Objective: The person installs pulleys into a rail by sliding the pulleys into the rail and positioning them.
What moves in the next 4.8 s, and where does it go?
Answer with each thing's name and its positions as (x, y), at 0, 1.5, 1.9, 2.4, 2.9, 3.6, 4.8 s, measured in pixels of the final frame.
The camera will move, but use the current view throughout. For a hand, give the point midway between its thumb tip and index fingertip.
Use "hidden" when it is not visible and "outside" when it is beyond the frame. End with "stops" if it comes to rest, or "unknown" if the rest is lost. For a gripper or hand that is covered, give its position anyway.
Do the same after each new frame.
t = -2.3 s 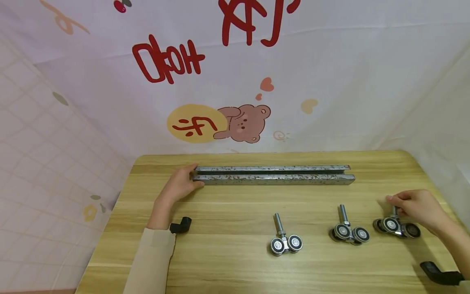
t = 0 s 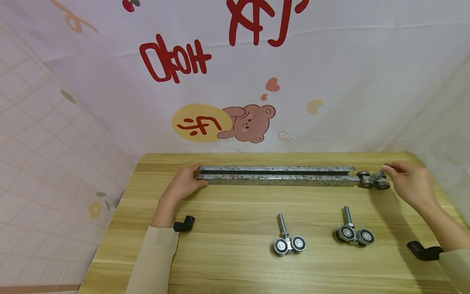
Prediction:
metal four-wheel pulley with bolt: (373, 180) (357, 174) (354, 173) (351, 173) (346, 172) (340, 171) (326, 172)
right hand: (388, 166) (367, 163) (364, 163) (361, 163) (356, 163) (348, 163) (334, 164)

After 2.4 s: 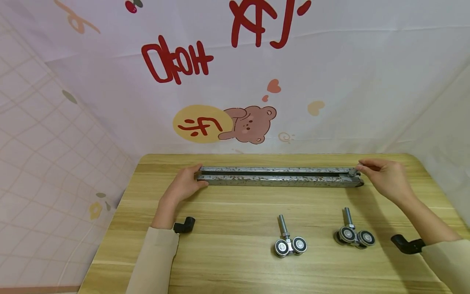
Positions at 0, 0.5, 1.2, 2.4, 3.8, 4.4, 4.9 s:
metal four-wheel pulley with bolt: (351, 174) (347, 173) (340, 173) (327, 173) (310, 172) (301, 172) (294, 172)
right hand: (361, 165) (357, 165) (349, 165) (335, 165) (316, 166) (307, 165) (299, 166)

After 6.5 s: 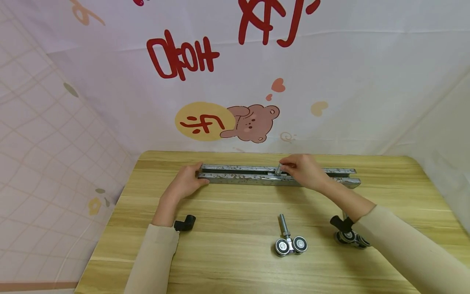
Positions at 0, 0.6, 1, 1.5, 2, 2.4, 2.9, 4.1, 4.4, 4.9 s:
metal four-wheel pulley with bolt: (278, 171) (271, 171) (267, 171) (263, 171) (257, 171) (251, 171) (244, 171) (230, 170) (226, 171) (225, 171)
right hand: (281, 166) (273, 166) (270, 165) (264, 166) (259, 166) (251, 165) (243, 165) (227, 164) (225, 165) (223, 166)

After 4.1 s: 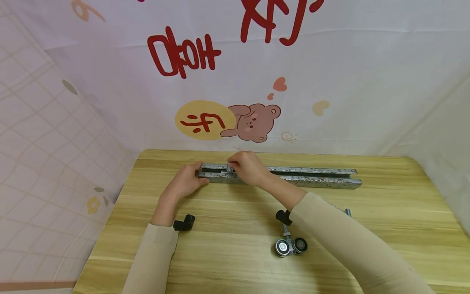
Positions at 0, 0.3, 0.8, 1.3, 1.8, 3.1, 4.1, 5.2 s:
metal four-wheel pulley with bolt: (348, 213) (348, 213) (348, 213) (348, 213) (348, 213) (348, 213) (354, 236) (357, 239)
right hand: (227, 164) (225, 164) (224, 165) (226, 164) (253, 165) (345, 193) (342, 212) (351, 215)

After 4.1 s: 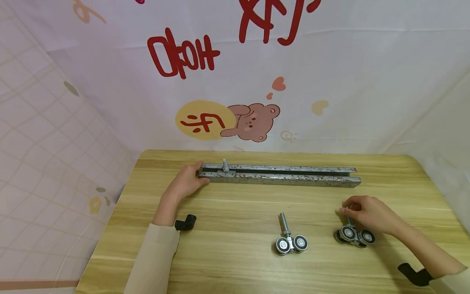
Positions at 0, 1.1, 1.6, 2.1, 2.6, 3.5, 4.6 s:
metal four-wheel pulley with bolt: (354, 234) (356, 237) (357, 239) (360, 234) (358, 220) (370, 199) (372, 186)
right hand: (342, 211) (351, 213) (358, 215) (366, 210) (372, 203) (390, 187) (391, 173)

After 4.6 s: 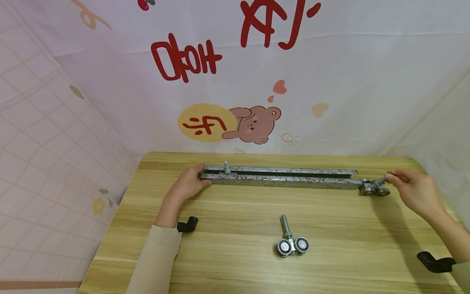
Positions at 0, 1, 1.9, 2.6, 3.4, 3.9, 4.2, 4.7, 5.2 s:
metal four-wheel pulley with bolt: (373, 188) (368, 180) (364, 178) (361, 177) (352, 176) (346, 175) (341, 176) (336, 175) (332, 175)
right hand: (392, 175) (381, 166) (378, 164) (371, 167) (361, 167) (354, 167) (350, 167) (344, 167) (341, 166)

